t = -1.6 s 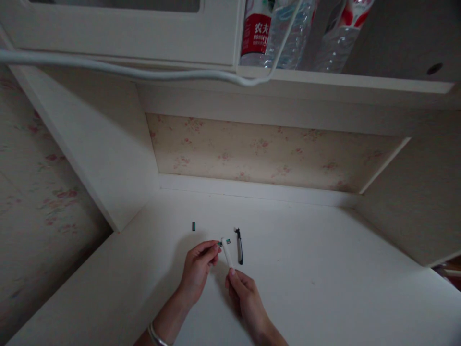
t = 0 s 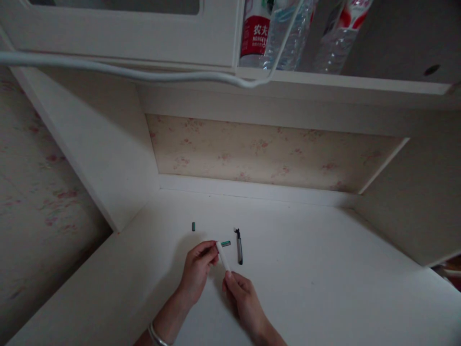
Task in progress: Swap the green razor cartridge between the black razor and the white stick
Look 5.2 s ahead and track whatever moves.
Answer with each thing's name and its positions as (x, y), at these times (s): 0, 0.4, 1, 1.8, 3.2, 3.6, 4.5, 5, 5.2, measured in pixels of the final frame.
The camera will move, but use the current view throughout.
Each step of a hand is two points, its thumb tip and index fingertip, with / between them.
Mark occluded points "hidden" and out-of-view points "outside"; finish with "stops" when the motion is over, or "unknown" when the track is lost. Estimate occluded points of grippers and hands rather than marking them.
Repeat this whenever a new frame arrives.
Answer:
white toothbrush: (226, 265) (231, 260) (232, 260) (231, 262) (231, 263) (229, 264) (230, 264) (226, 267) (245, 257)
right hand: (229, 269)/(228, 290) (232, 267)/(230, 287) (232, 267)/(231, 288) (232, 269)/(230, 289) (233, 268)/(231, 287) (231, 271)/(231, 290) (232, 272)/(233, 291) (229, 272)/(227, 292) (245, 263)/(239, 275)

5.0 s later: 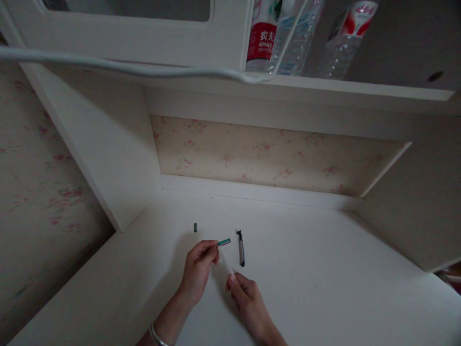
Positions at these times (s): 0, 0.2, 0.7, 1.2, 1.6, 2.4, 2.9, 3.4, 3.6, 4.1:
white toothbrush: (228, 268) (247, 258) (306, 259) (314, 260) (318, 266) stops
green razor cartridge: (224, 242) (223, 240) (222, 239) (225, 241) (236, 255) (259, 257) (322, 256) (323, 258) stops
left hand: (218, 247)/(218, 245) (217, 246)/(217, 242) (215, 245)/(214, 240) (218, 247)/(218, 242) (230, 254)/(231, 252) (236, 259)/(236, 257) (234, 259)/(235, 260) (225, 251)/(226, 250) (209, 238)/(211, 238) (195, 231)/(198, 222)
right hand: (230, 273)/(228, 294) (247, 264)/(240, 277) (308, 262)/(304, 261) (314, 259)/(313, 260) (251, 262)/(246, 246) (265, 258)/(261, 256) (324, 260)/(320, 263) (318, 257)/(316, 260) (290, 258)/(285, 261) (246, 249)/(245, 247)

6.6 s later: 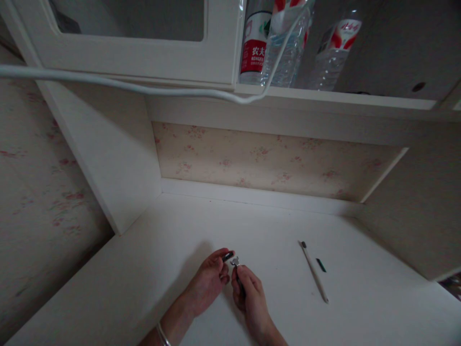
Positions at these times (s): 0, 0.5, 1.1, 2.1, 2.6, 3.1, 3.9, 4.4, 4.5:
green razor cartridge: (228, 256) (231, 260) (230, 260) (230, 263) (229, 261) (229, 263) (229, 277) (229, 268) (229, 268)
black razor handle: (240, 280) (237, 283) (237, 282) (240, 284) (240, 284) (241, 285) (245, 300) (243, 295) (245, 295)
left hand: (222, 260)/(226, 251) (225, 263)/(228, 253) (225, 268)/(229, 253) (226, 269)/(229, 254) (225, 268)/(228, 252) (223, 270)/(229, 255) (225, 283)/(236, 278) (222, 274)/(229, 256) (223, 277)/(229, 257)
right hand: (239, 266)/(234, 281) (235, 269)/(232, 284) (236, 270)/(231, 286) (237, 268)/(237, 289) (236, 268)/(235, 287) (236, 269)/(236, 290) (235, 279)/(230, 297) (238, 269)/(230, 287) (237, 269)/(231, 288)

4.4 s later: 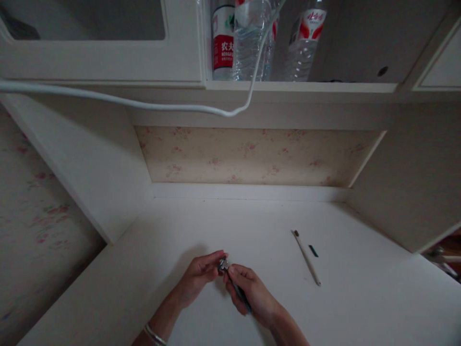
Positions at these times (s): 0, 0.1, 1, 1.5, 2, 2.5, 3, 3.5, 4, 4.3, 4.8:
green razor cartridge: (222, 264) (222, 264) (223, 263) (220, 259) (221, 259) (222, 260) (221, 263) (220, 264) (215, 253) (215, 254) (218, 258)
left hand: (216, 271)/(223, 252) (218, 274)/(224, 254) (222, 270)/(228, 255) (215, 263)/(225, 252) (214, 262)/(224, 253) (216, 265)/(226, 253) (215, 269)/(226, 256) (215, 270)/(225, 258) (208, 255)/(218, 248) (208, 255)/(218, 248) (212, 259)/(222, 253)

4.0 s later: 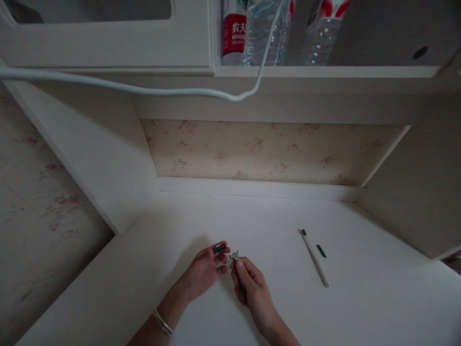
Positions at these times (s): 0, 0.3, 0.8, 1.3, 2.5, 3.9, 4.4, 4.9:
green razor cartridge: (220, 249) (220, 250) (223, 254) (224, 254) stops
left hand: (213, 250)/(222, 243) (213, 251)/(223, 244) (217, 255)/(227, 249) (219, 256)/(226, 247) (222, 263)/(230, 250) (220, 260)/(227, 250) (227, 258)/(229, 255) (228, 258)/(229, 257)
right hand: (237, 260)/(234, 276) (235, 263)/(230, 279) (232, 263)/(231, 279) (231, 263)/(228, 279) (232, 262)/(232, 279) (233, 262)/(227, 271) (232, 260)/(225, 277) (231, 260)/(224, 279)

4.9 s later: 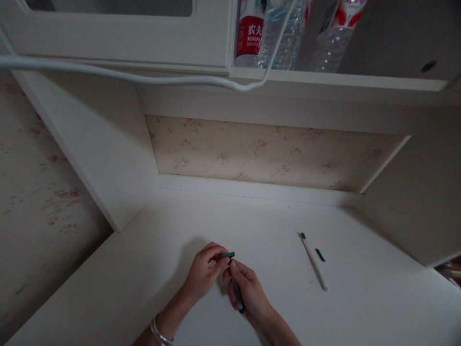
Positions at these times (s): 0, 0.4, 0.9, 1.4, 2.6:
green razor cartridge: (228, 255) (226, 256) (226, 256) (225, 254) (298, 236)
black razor handle: (236, 285) (236, 284) (234, 277) (236, 271) (304, 249)
right hand: (232, 261)/(224, 279) (227, 270)/(224, 274) (224, 268)/(220, 263) (227, 267)/(224, 259) (300, 247)/(305, 253)

